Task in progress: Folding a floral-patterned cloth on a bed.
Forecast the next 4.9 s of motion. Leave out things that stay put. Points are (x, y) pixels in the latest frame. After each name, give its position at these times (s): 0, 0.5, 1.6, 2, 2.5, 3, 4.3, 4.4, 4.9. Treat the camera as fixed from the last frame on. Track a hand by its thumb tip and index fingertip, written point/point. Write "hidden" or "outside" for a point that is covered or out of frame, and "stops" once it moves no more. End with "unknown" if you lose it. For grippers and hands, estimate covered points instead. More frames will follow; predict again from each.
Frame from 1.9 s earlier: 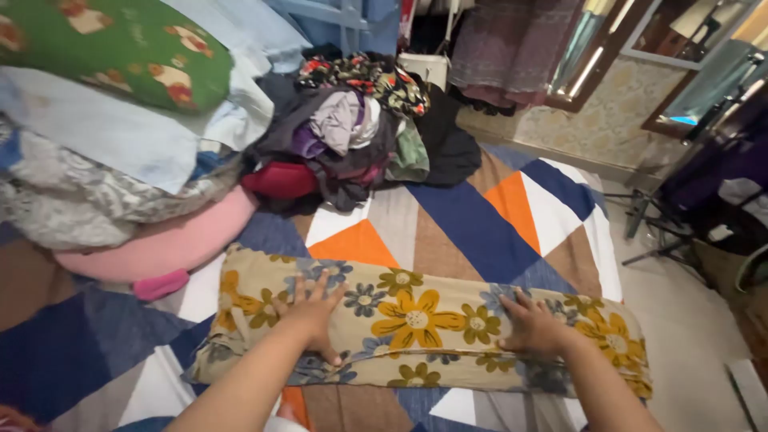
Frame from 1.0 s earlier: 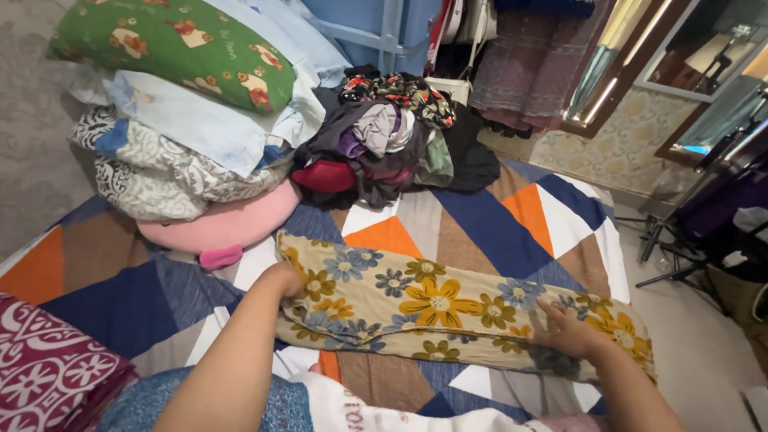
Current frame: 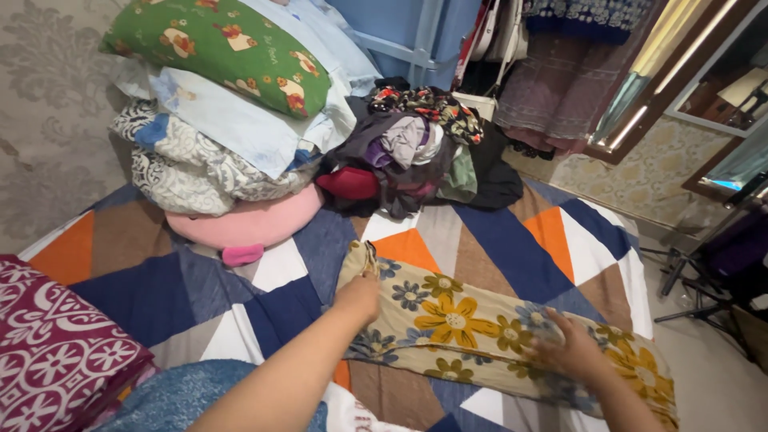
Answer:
beige floral-patterned cloth: (492, 336) (485, 329) (513, 333) (519, 339) (520, 341) (520, 344) (523, 344) (525, 347) (522, 341)
left hand: (368, 299)/(365, 277) (380, 290)/(376, 270) (441, 347)/(447, 302) (400, 313)/(408, 305) (435, 362)/(444, 353) (403, 297)/(412, 289) (397, 365)/(414, 327) (396, 367)/(406, 333) (443, 366)/(462, 325)
right hand: (528, 346)/(544, 311) (376, 247)/(362, 263) (450, 281)/(455, 272) (453, 286)/(456, 270) (445, 291)/(446, 268) (427, 288)/(440, 258) (444, 379)/(448, 338) (455, 355)/(459, 328) (464, 289)/(472, 276)

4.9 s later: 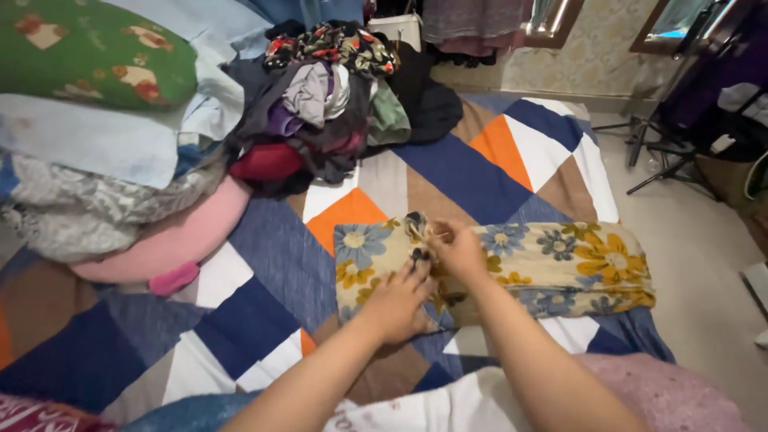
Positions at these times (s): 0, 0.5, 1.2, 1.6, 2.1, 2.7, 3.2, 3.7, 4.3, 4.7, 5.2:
left hand: (425, 322)/(434, 276) (424, 354)/(439, 292) (422, 351)/(443, 293) (437, 355)/(458, 302) (440, 312)/(449, 306) (381, 276)/(355, 234) (368, 349)/(364, 297) (363, 301)/(368, 298) (376, 285)/(375, 270) (400, 314)/(391, 262) (397, 290)/(392, 248)
right hand: (429, 238)/(434, 221) (423, 238)/(430, 228) (434, 236)/(432, 226) (438, 225)/(459, 223) (446, 228)/(451, 206) (403, 276)/(421, 235) (430, 307)/(445, 270) (440, 290)/(446, 275) (439, 255)/(448, 248) (403, 291)/(413, 252) (387, 279)/(397, 235)

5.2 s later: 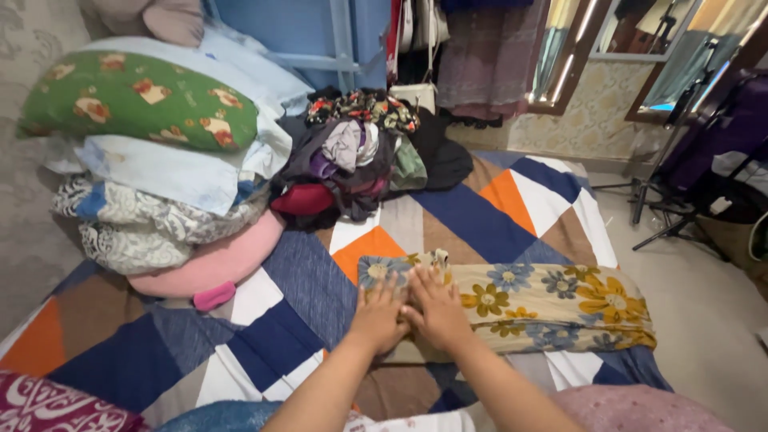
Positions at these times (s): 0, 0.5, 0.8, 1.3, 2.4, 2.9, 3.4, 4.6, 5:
left hand: (410, 322)/(406, 283) (411, 339)/(406, 297) (411, 339)/(406, 295) (408, 337)/(402, 289) (424, 338)/(418, 289) (427, 343)/(424, 301) (395, 306)/(385, 277) (410, 324)/(405, 279) (424, 335)/(412, 288)
right hand: (402, 310)/(411, 270) (402, 325)/(414, 286) (402, 324)/(414, 286) (399, 316)/(403, 278) (427, 295)/(427, 274) (446, 305)/(452, 272) (445, 287)/(455, 249) (416, 292)/(441, 261) (411, 299)/(430, 271)

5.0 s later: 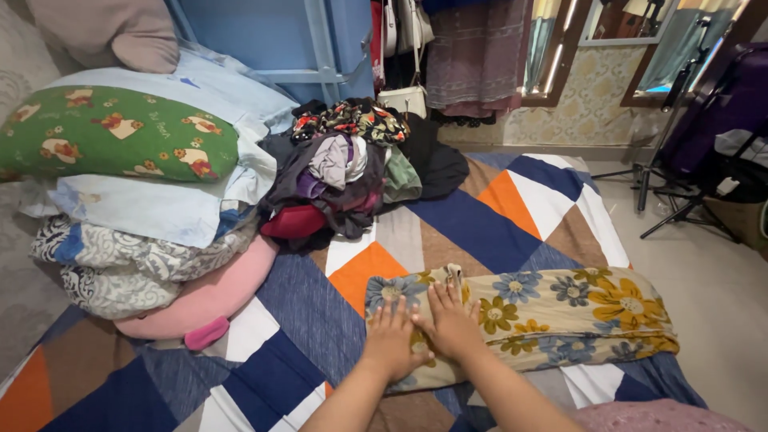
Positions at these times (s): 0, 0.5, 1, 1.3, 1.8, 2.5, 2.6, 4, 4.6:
left hand: (431, 355)/(415, 305) (422, 346)/(394, 294) (424, 346)/(396, 295) (425, 350)/(413, 300) (422, 353)/(411, 302) (426, 350)/(415, 303) stops
right hand: (415, 317)/(432, 286) (414, 322)/(433, 286) (414, 323)/(433, 286) (415, 322)/(433, 286) (402, 322)/(411, 283) (422, 305)/(432, 276) (423, 318)/(434, 287) stops

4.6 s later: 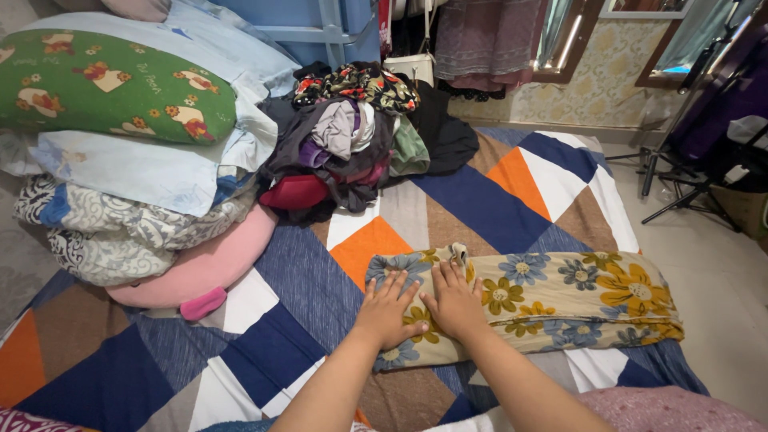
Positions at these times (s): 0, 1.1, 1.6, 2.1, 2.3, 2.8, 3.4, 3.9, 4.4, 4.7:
left hand: (426, 329)/(417, 281) (427, 328)/(418, 281) (418, 313)/(398, 267) (411, 314)/(390, 269) (408, 313)/(394, 270) (406, 295)/(371, 261) (377, 287)/(374, 295) (379, 298)/(381, 300) (389, 305)/(391, 302) (391, 295)/(392, 301)
right hand: (422, 294)/(436, 265) (422, 294)/(435, 265) (416, 303)/(423, 267) (422, 300)/(436, 266) (441, 281)/(462, 250) (451, 278)/(456, 258) (460, 277)/(464, 275) (464, 273)/(469, 281) (463, 268)/(472, 282) (455, 282)/(462, 286)

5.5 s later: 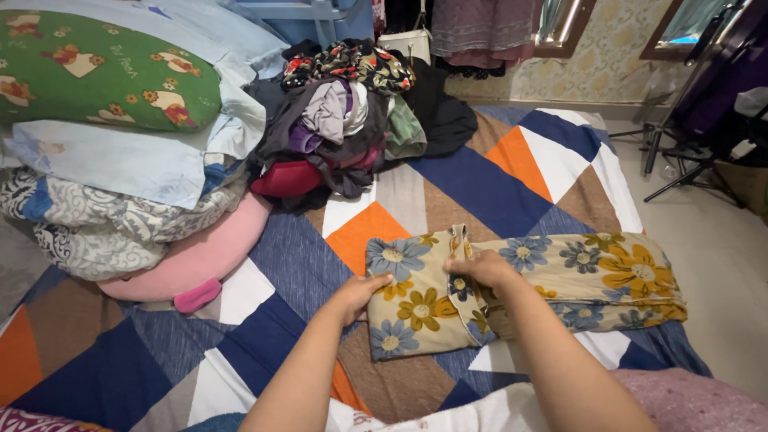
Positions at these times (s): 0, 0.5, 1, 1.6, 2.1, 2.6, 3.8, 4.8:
beige floral-patterned cloth: (523, 288) (522, 285) (521, 286) (513, 284) (515, 281) (520, 291) (443, 285) (517, 291)
left hand: (391, 276)/(391, 285) (394, 280)/(390, 287) (398, 291)/(395, 288) (390, 304)/(393, 293) (388, 294)/(387, 282) (395, 294)/(391, 286) (278, 290)/(275, 270) (417, 278)/(391, 231)
right hand: (450, 258)/(461, 275) (446, 268)/(455, 269) (414, 277)/(442, 239) (422, 281)/(459, 242) (426, 306)/(444, 275) (417, 329)/(431, 283) (439, 314)/(451, 274) (446, 254)/(424, 255)

